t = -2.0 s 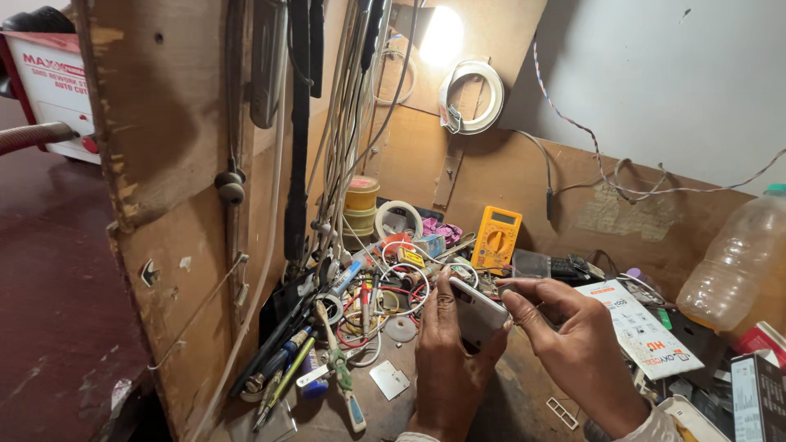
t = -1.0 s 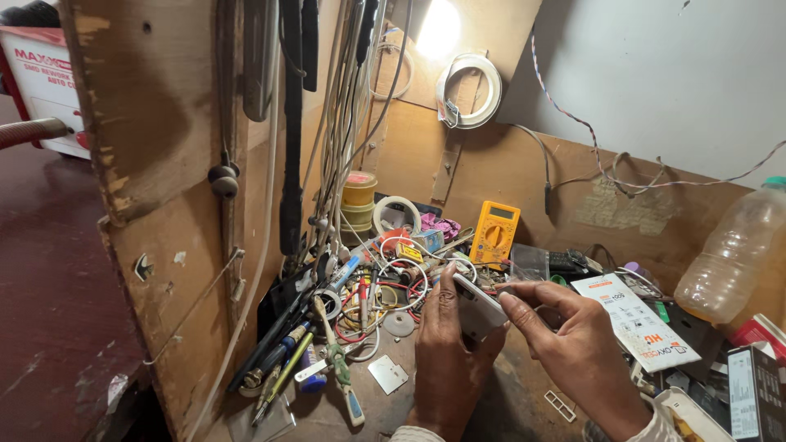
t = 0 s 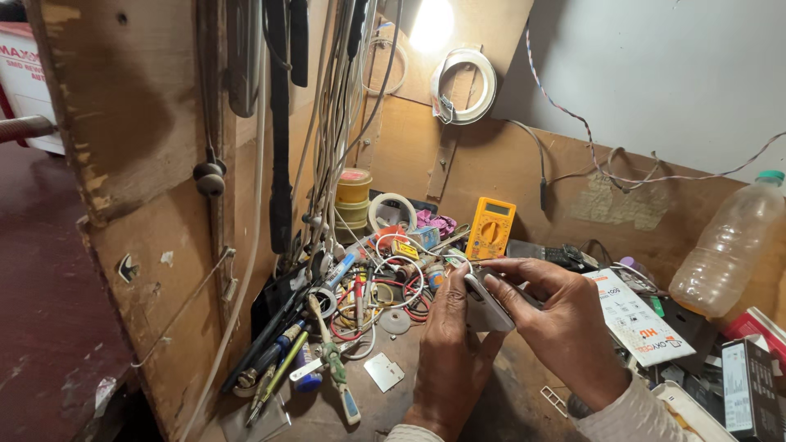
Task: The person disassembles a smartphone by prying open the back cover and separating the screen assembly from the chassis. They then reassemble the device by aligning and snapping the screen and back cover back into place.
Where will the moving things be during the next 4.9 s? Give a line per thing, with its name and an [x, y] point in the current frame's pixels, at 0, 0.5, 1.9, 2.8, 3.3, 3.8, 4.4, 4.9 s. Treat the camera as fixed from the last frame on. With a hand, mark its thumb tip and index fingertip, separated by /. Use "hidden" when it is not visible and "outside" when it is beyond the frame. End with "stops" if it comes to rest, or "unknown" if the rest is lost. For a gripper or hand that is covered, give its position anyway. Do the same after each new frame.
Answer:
left hand: [501, 327]/[458, 267] [497, 324]/[457, 263] [500, 329]/[458, 261] [494, 335]/[453, 263] [504, 335]/[456, 265] [500, 341]/[459, 266] [506, 327]/[442, 261] [516, 340]/[457, 265]
right hand: [491, 284]/[487, 269] [487, 282]/[483, 264] [509, 313]/[494, 302] [503, 324]/[489, 298] [507, 316]/[499, 312] [508, 328]/[502, 310] [496, 305]/[485, 292] [502, 309]/[503, 316]

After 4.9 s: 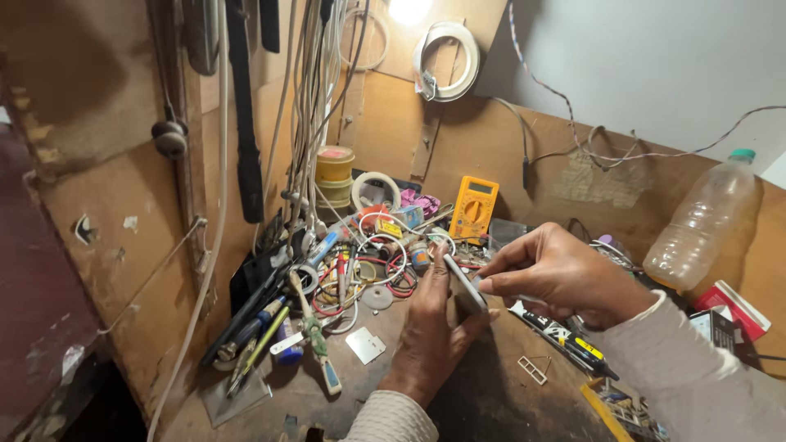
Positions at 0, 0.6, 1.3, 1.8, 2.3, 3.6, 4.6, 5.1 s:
white smartphone: [465, 286] [466, 287] [468, 285] [460, 282] [478, 310] [476, 313] stops
thin metal pry tool with blue tip: hidden hidden hidden [486, 243] [477, 277] hidden hidden hidden
left hand: [494, 312]/[438, 240] [488, 318]/[446, 245] [499, 309]/[437, 240] [493, 299]/[434, 240] [470, 287]/[428, 249] [461, 290]/[428, 257] [457, 291]/[441, 259] [458, 287]/[447, 264]
right hand: [480, 282]/[482, 289] [476, 288]/[473, 270] [479, 278]/[475, 280] [482, 240]/[487, 241] [484, 281]/[477, 271] [447, 272]/[443, 262] [445, 269]/[443, 258] [440, 265]/[439, 254]

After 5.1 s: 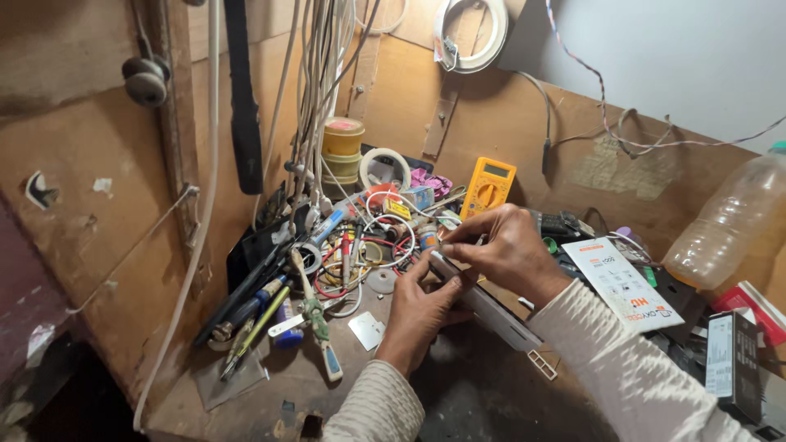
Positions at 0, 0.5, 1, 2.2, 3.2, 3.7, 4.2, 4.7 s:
white smartphone: [486, 306] [486, 304] [503, 304] [503, 310] [501, 310] [504, 304] [497, 285] [496, 285]
thin metal pry tool with blue tip: hidden hidden hidden [494, 268] [507, 269] [566, 291] [600, 334] [583, 338]
left hand: [467, 274]/[455, 249] [464, 271]/[459, 250] [488, 266]/[487, 261] [489, 274]/[489, 261] [490, 274]/[489, 259] [492, 269]/[489, 257] [476, 250]/[475, 229] [481, 254]/[492, 258]
right hand: [449, 250]/[448, 238] [460, 243]/[457, 236] [484, 239]/[486, 238] [477, 248]/[477, 253] [479, 248]/[477, 254] [545, 255]/[536, 260] [554, 316]/[548, 332] [533, 331]/[528, 338]

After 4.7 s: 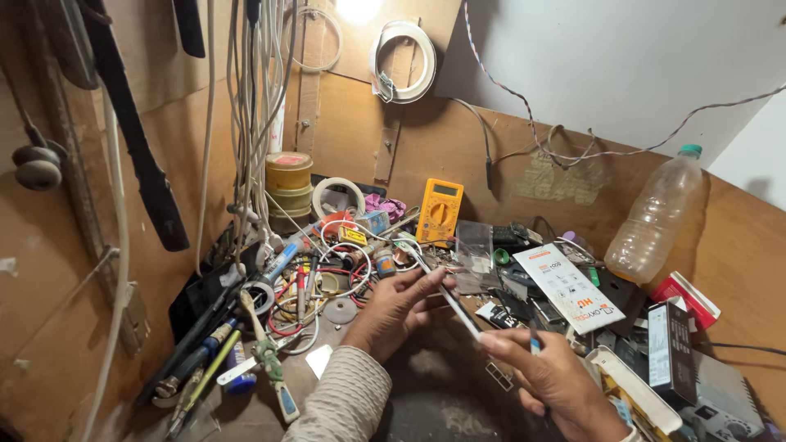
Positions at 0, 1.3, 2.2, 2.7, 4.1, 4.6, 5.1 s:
white smartphone: [452, 302] [466, 323] [465, 324] [468, 326] stops
left hand: [434, 274]/[447, 275] [471, 324]/[465, 301] [470, 313]/[461, 282] [471, 321]/[442, 273] [474, 318]/[455, 269] [474, 315]/[456, 271] [476, 317]/[460, 274]
right hand: [489, 343]/[488, 349] [502, 346]/[506, 363] [506, 353]/[513, 366] [531, 310]/[518, 346] [455, 260]/[458, 258] [453, 260]/[458, 257] [449, 260]/[454, 254]

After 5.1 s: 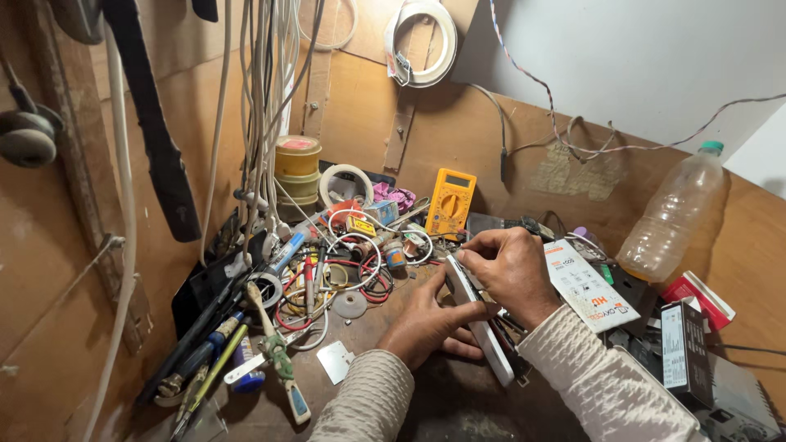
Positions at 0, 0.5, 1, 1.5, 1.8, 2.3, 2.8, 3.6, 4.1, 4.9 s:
white smartphone: [480, 323] [482, 324] [481, 323] [478, 324] [477, 323] [477, 323] [476, 324] [473, 320] [476, 318] [455, 284]
thin metal pry tool with blue tip: hidden hidden hidden hidden hidden hidden hidden hidden [527, 294] [522, 396]
left hand: [488, 312]/[470, 267] [488, 312]/[467, 267] [488, 313]/[467, 271] [488, 312]/[467, 270] [486, 313]/[467, 271] [486, 313]/[468, 274] [483, 313]/[468, 270] [475, 305]/[462, 273] [483, 309]/[452, 260] [452, 268]/[437, 238]
right hand: [460, 252]/[464, 247] [459, 256]/[462, 255] [460, 256]/[461, 261] [459, 254]/[461, 250] [458, 257]/[461, 261] [456, 255]/[458, 253] [454, 257]/[458, 263] [446, 256]/[448, 250] [514, 256]/[508, 259] [522, 333]/[492, 331]

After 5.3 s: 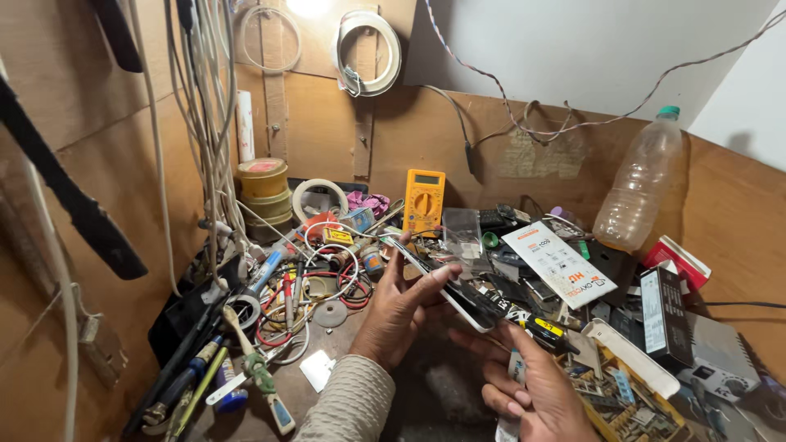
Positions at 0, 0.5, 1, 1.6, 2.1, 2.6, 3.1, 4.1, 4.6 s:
white smartphone: [445, 285] [465, 305] [463, 309] [463, 315] [467, 314] [471, 313] [477, 311] [468, 310] [472, 329]
thin metal pry tool with blue tip: [513, 383] [536, 381] [521, 378] [520, 381] [522, 380] [531, 374] hidden hidden hidden
left hand: [442, 274]/[417, 230] [445, 275]/[455, 263] [457, 292]/[454, 281] [468, 314]/[448, 268] [468, 306]/[439, 263] [470, 305]/[432, 259] [483, 300]/[423, 251] [485, 291]/[443, 251] [480, 290]/[423, 257]
right hand: [510, 322]/[482, 320] [513, 351]/[507, 332] [501, 368]/[502, 328] [499, 370]/[500, 333] [505, 372]/[504, 333] [512, 361]/[511, 330] [556, 306]/[535, 316] [449, 255]/[451, 239] [448, 262]/[451, 262]

